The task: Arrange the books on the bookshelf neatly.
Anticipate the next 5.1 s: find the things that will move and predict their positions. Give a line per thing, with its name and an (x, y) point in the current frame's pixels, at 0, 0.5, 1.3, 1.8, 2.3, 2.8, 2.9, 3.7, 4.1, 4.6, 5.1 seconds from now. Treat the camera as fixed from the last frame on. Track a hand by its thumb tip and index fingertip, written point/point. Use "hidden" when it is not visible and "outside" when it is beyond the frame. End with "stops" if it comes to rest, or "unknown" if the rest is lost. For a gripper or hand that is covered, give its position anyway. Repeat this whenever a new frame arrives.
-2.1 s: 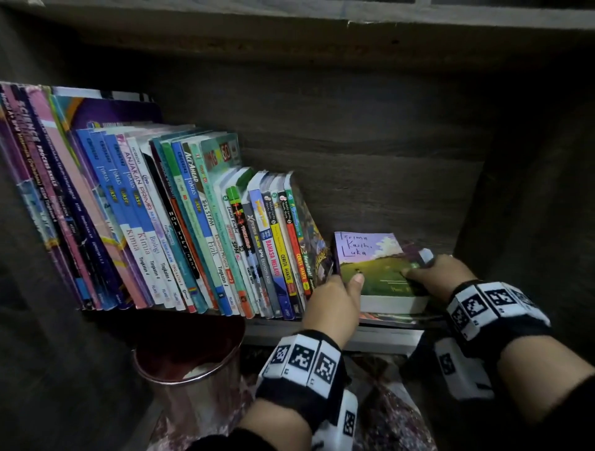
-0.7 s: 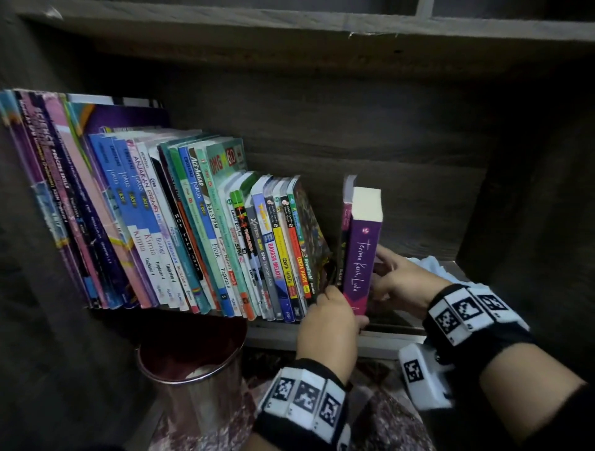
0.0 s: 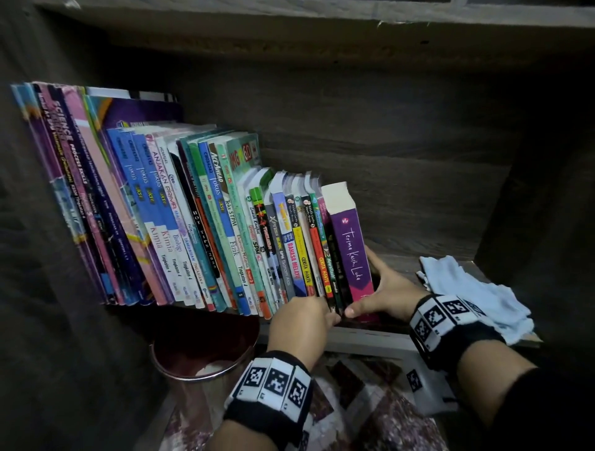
light blue cloth: (476, 294) (476, 294) (459, 344) (437, 271) hidden outside outside outside outside outside outside
left hand: (338, 310)/(324, 317) (332, 303)/(323, 321) (333, 362)/(327, 357) (330, 369)/(329, 363) (392, 306)/(388, 261) (331, 361)/(338, 357) (337, 355)/(344, 334) (316, 316)/(317, 316) (351, 317)/(351, 327) (300, 278)/(311, 295) (277, 281)/(292, 294)
right hand: (343, 320)/(357, 243) (334, 304)/(356, 247) (428, 353)/(413, 329) (405, 304)/(422, 272) (456, 318)/(429, 317) (455, 310)/(454, 316) (445, 310)/(442, 317) (390, 308)/(399, 314) (361, 318)/(347, 310) (390, 324)/(377, 327) (400, 344)/(386, 306)

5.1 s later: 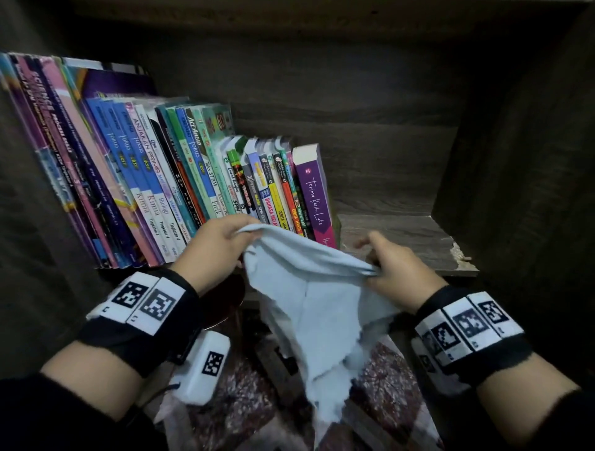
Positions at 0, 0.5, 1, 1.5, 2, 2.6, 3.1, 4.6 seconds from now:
light blue cloth: (316, 302) (315, 269) (297, 275) (310, 261) (317, 266) (302, 262) (307, 295) (315, 290)
left hand: (256, 229)/(269, 238) (221, 222)/(234, 219) (221, 190)/(217, 191) (224, 207)/(234, 192) (222, 203)/(233, 189) (215, 202)/(218, 191) (223, 226)/(227, 236) (301, 279)/(313, 227)
right hand: (362, 276)/(350, 248) (397, 220)/(388, 223) (383, 249)/(387, 230) (408, 225)/(410, 217) (404, 208)/(403, 213) (401, 218)/(396, 217) (386, 218)/(392, 210) (334, 231)/(350, 207)

